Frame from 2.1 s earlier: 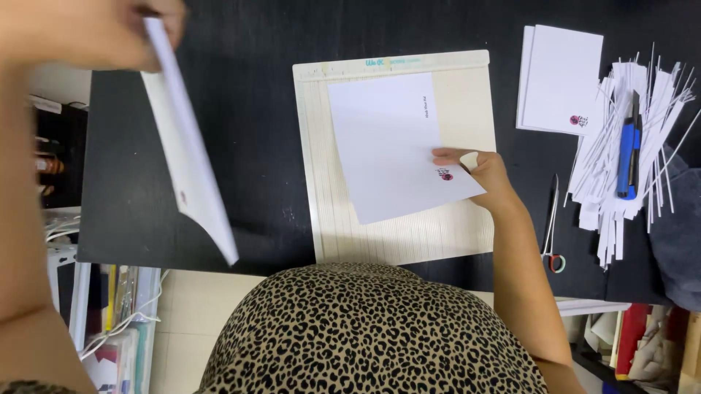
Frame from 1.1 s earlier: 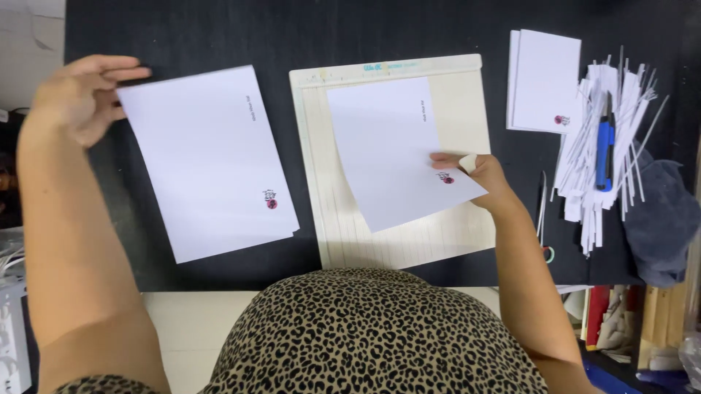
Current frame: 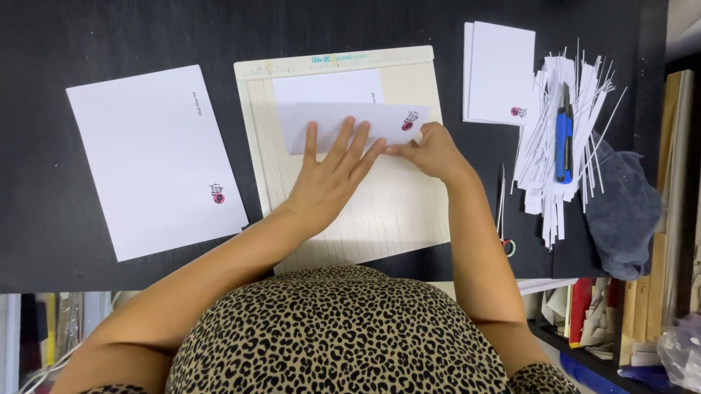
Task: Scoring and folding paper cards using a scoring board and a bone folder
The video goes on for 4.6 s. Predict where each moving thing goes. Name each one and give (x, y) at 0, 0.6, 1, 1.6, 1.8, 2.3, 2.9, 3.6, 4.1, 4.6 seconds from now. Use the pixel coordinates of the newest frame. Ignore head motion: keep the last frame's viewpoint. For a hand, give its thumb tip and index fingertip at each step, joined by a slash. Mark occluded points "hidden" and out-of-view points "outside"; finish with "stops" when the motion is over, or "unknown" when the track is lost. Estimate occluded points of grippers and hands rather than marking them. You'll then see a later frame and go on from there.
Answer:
white printed card sheet: (348, 118) (338, 107) (332, 109) stops
left hand: (351, 163)/(381, 140) (347, 145)/(362, 107) (348, 146)/(359, 104) (349, 147)/(354, 103) (350, 147)/(353, 103) (350, 148)/(352, 105) (345, 147)/(346, 105) (345, 149)/(344, 107) (344, 150)/(340, 108) (336, 126)/(341, 108)
right hand: (383, 151)/(390, 145) (379, 142)/(390, 102) (382, 139)/(375, 119) (380, 135)/(373, 115) (380, 136)/(372, 115) (379, 137)/(372, 117) (372, 136)/(367, 115) (374, 137)/(366, 118) (372, 136)/(363, 117) (378, 140)/(372, 118)

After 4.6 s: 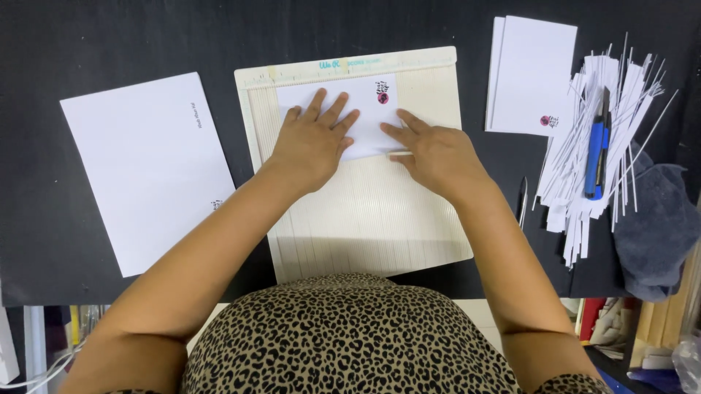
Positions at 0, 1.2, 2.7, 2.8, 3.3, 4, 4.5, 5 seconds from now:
white printed card sheet: (340, 118) (343, 115) (342, 113) (341, 114) (340, 111) (345, 114) (351, 111) (357, 111)
cream bone folder: (401, 154) (376, 141) (431, 150) (433, 150) (392, 109) (391, 151) (335, 158) (315, 168)
left hand: (349, 137)/(355, 115) (351, 142)/(356, 108) (354, 152)/(359, 111) (353, 151)/(365, 117) (362, 142)/(367, 100) (328, 139)/(373, 102) (315, 122)/(374, 103) (314, 154)/(374, 102)
right hand: (394, 154)/(389, 128) (395, 156)/(384, 134) (445, 150)/(431, 145) (449, 143)/(435, 137) (409, 129)/(396, 106) (406, 173)/(397, 145) (334, 198)/(342, 159) (311, 213)/(318, 170)

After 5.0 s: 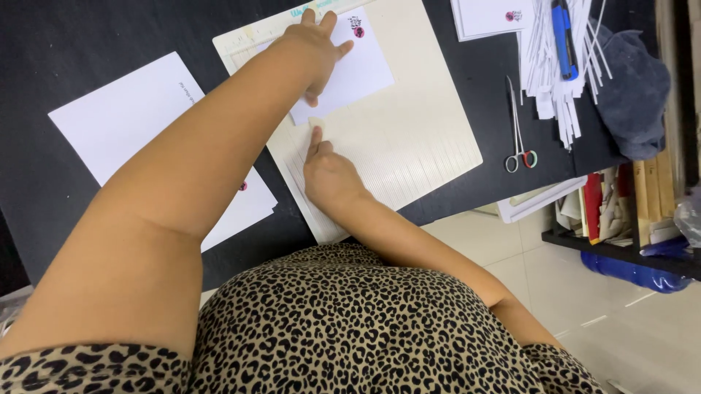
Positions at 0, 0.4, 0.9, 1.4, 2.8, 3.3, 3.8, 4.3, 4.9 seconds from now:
white printed card sheet: (334, 68) (337, 69) (335, 69) (319, 57) outside stops
cream bone folder: (315, 124) (320, 124) (300, 135) (435, 108) (488, 136) stops
left hand: (311, 109)/(352, 42) (306, 107)/(350, 44) (339, 105)/(350, 43) (320, 125)/(352, 54) (152, 167)/(82, 95) (147, 162)/(86, 98) (215, 218)/(174, 151) (214, 254)/(194, 208) (203, 246)/(183, 209)
right hand: (322, 174)/(317, 130) (333, 156)/(327, 120) (311, 180)/(302, 138) (448, 140)/(445, 110) (513, 60)/(546, 44) (490, 89)/(515, 66) (291, 171)/(271, 156) (266, 183)/(249, 157) (230, 151)/(245, 128)

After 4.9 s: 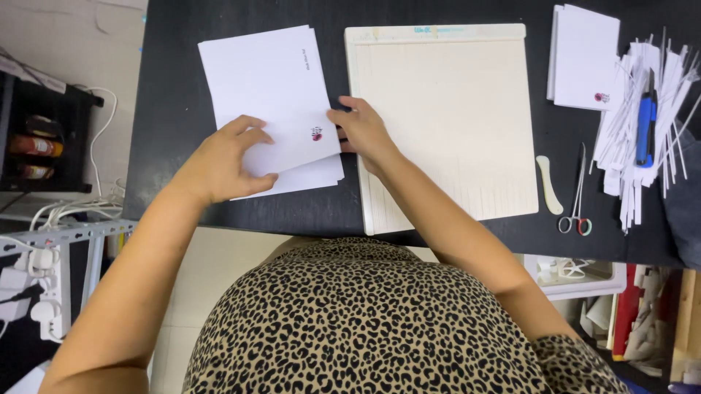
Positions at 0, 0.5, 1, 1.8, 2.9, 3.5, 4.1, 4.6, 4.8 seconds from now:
white printed card sheet: (271, 104) (230, 48) (449, 92) (452, 87) (453, 62) (492, 46) (449, 98) (456, 92) (448, 110)
left hand: (273, 183)/(269, 147) (213, 126)/(175, 99) (369, 112)/(395, 109) (412, 93)/(396, 57) (434, 105)/(456, 67) (442, 93)/(420, 28) (397, 106)/(382, 88) (393, 123)/(385, 101) (398, 109)/(365, 92)
right hand: (327, 112)/(340, 103) (332, 82)/(318, 67) (504, 95)/(500, 91) (484, 103)/(489, 106) (473, 121)/(535, 70) (487, 85)/(500, 55) (463, 157)/(439, 144) (472, 148)/(444, 136) (478, 155)/(447, 147)

